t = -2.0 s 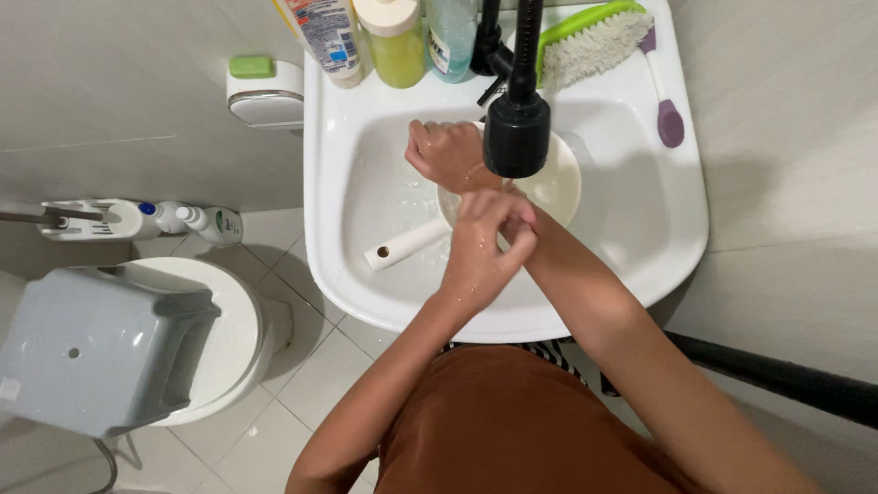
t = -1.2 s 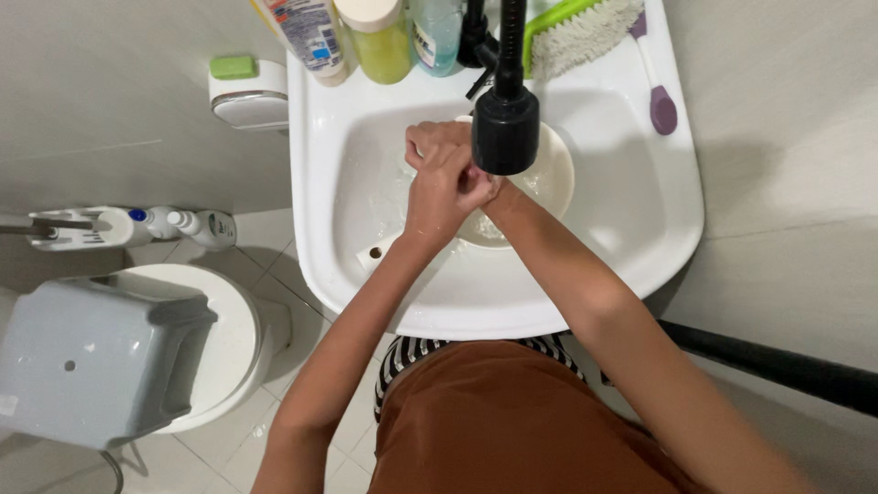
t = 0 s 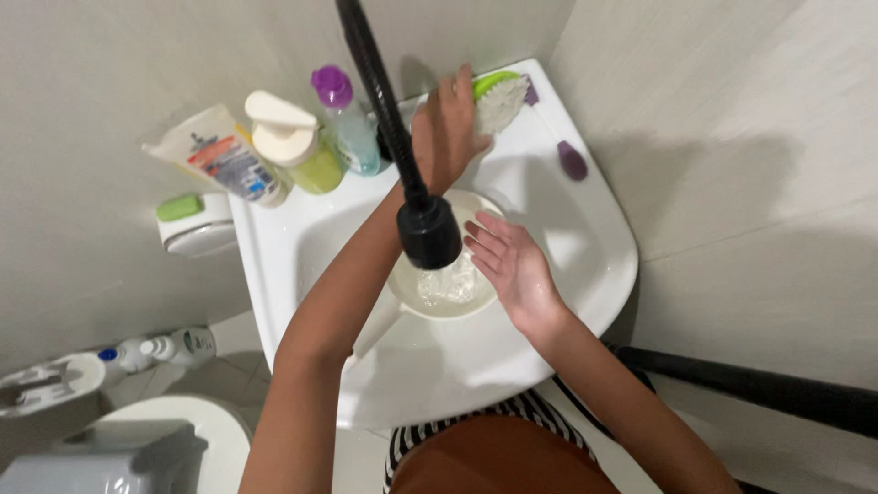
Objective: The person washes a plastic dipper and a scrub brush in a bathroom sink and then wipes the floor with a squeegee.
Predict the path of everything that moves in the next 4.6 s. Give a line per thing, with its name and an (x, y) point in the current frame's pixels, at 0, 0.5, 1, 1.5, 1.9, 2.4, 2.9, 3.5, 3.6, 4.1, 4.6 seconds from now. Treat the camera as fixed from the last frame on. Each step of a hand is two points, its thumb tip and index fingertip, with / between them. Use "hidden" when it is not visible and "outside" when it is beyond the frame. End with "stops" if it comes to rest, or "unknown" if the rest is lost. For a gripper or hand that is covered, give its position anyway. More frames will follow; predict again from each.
green scrub brush with white bristles: (494, 102) (471, 202) (416, 277) (443, 238) (463, 233) (335, 256) (338, 319) (349, 337) (348, 337) (341, 343) (332, 339)
left hand: (484, 138)/(461, 70) (467, 248)/(436, 220) (421, 312)/(387, 276) (453, 258)/(455, 257) (455, 269)/(440, 245) (363, 304)/(325, 259) (332, 372)/(303, 321) (339, 393)/(315, 357) (345, 395)/(321, 358) (347, 389)/(312, 360) (353, 384)/(297, 367)
right hand: (508, 223)/(476, 217) (533, 217)/(530, 197) (458, 240)/(441, 235) (521, 239)/(526, 213) (522, 245)/(518, 221) (452, 245)/(419, 245) (397, 286)/(383, 277) (391, 291)/(389, 278) (392, 294)/(394, 280) (394, 314)/(384, 290) (376, 375)/(357, 293)

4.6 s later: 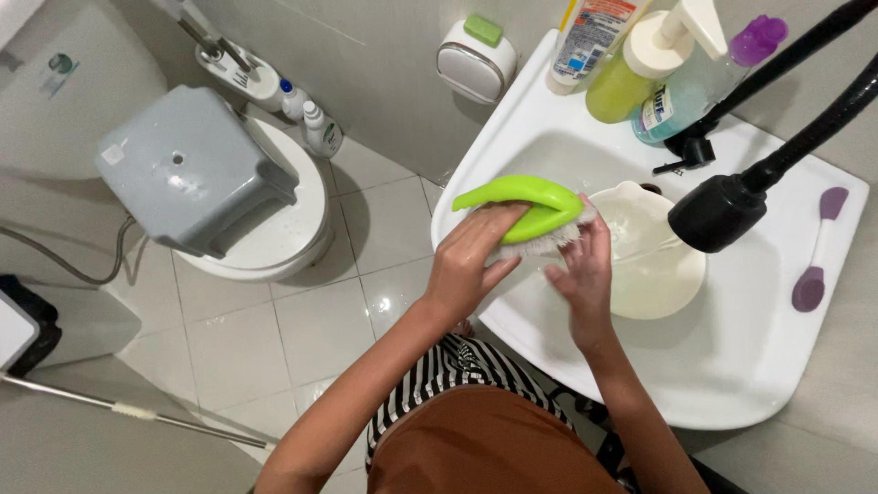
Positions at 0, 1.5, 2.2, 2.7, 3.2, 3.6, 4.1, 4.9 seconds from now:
green scrub brush with white bristles: (525, 214) (546, 191) (571, 188) (564, 206) (555, 231) (584, 227) (539, 227) (295, 147)
left hand: (519, 255)/(521, 202) (601, 205)/(574, 166) (622, 242)/(587, 160) (581, 191)/(594, 209) (559, 236)/(523, 191) (593, 267)/(568, 229) (564, 258)/(530, 229) (259, 157)/(261, 151)
right hand: (547, 266)/(583, 202) (580, 235)/(591, 213) (598, 257)/(617, 244) (529, 268)/(593, 213) (547, 268)/(569, 228) (562, 241)/(602, 200) (571, 254)/(635, 212) (329, 187)/(330, 139)

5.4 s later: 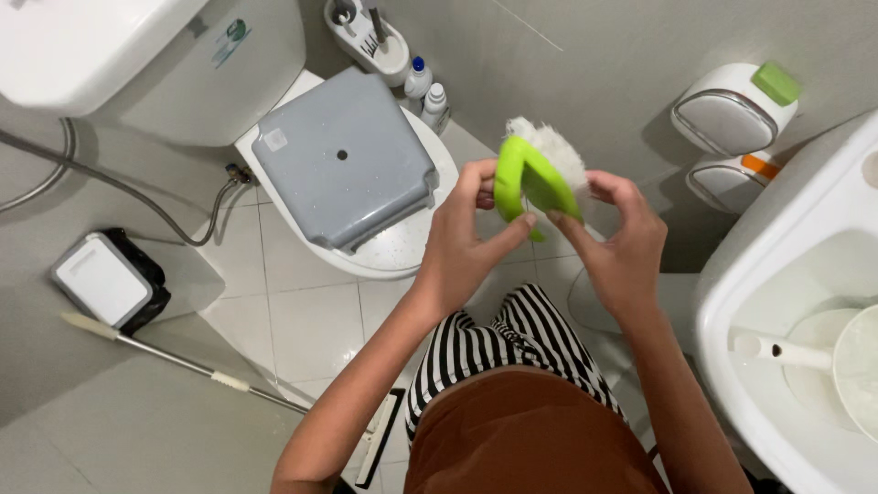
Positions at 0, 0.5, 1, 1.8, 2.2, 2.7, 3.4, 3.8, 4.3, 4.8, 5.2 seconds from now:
green scrub brush with white bristles: (539, 176) (517, 49) outside outside outside (379, 43) (376, 45) (361, 27) stops
left hand: (529, 215)/(508, 165) (519, 73)/(500, 47) outside outside outside (371, 32)/(369, 18) (372, 35)/(367, 17) (352, 25)/(346, 25) (416, 66)/(408, 58) (419, 62)/(398, 41) (370, 172)/(346, 158)
right hand: (553, 211)/(587, 175) (533, 64)/(563, 35) outside outside outside outside outside outside (429, 59)/(414, 18) (450, 79)/(424, 29) (426, 154)/(412, 102)

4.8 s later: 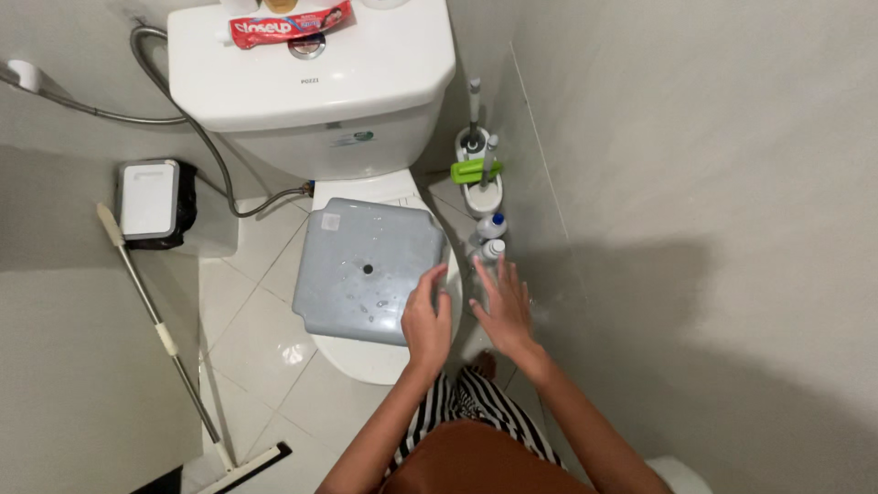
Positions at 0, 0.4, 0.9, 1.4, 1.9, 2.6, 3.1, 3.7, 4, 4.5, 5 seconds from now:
white plastic dipper: hidden hidden outside outside outside outside outside outside outside (299, 489) (244, 442)
left hand: (442, 295)/(440, 267) (355, 328)/(348, 302) (319, 390)/(326, 360) outside outside outside outside outside outside outside outside
right hand: (472, 304)/(478, 257) (409, 346)/(427, 302) (362, 439)/(390, 396) outside outside outside outside outside outside outside (151, 461)/(155, 448)

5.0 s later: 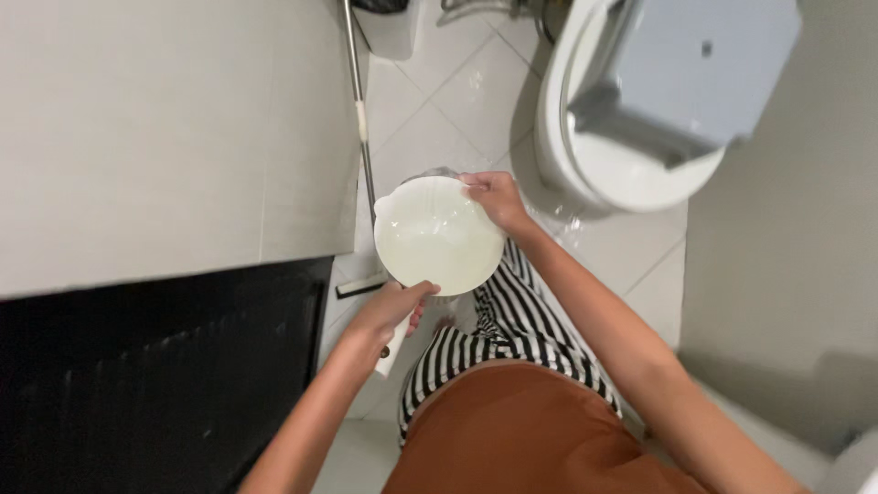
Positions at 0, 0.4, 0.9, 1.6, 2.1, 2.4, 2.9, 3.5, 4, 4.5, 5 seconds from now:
white plastic dipper: (439, 236) (493, 73) outside outside outside outside (451, 57) outside (472, 66) (463, 4) (495, 32)
left hand: (437, 287)/(431, 297) (496, 125)/(481, 126) outside/(533, 3) (480, 22)/(475, 21) (492, 27)/(493, 35) (473, 19)/(470, 22) (461, 97)/(459, 99) (474, 15)/(479, 23) (481, 85)/(484, 96) (463, 23)/(469, 30) (503, 59)/(499, 70)
right hand: (467, 189)/(462, 181) (516, 49)/(511, 49) outside outside (518, 5)/outside outside (477, 64)/(476, 64) outside (492, 92)/(495, 68) (506, 39)/(504, 34) (525, 109)/(527, 112)

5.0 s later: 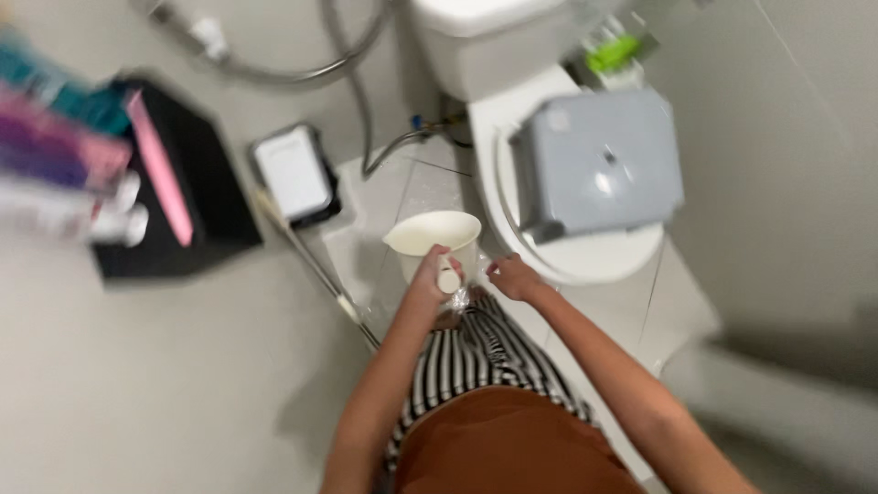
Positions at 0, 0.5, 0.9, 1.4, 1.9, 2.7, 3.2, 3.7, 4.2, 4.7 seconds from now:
white plastic dipper: (434, 244) (499, 289) (589, 335) outside outside outside outside outside outside outside
left hand: (447, 245)/(449, 255) (514, 307)/(512, 308) (588, 357)/(584, 361) outside outside outside outside outside outside outside
right hand: (489, 278)/(490, 272) (550, 367)/(547, 361) (616, 400)/(631, 388) outside outside outside outside outside outside outside

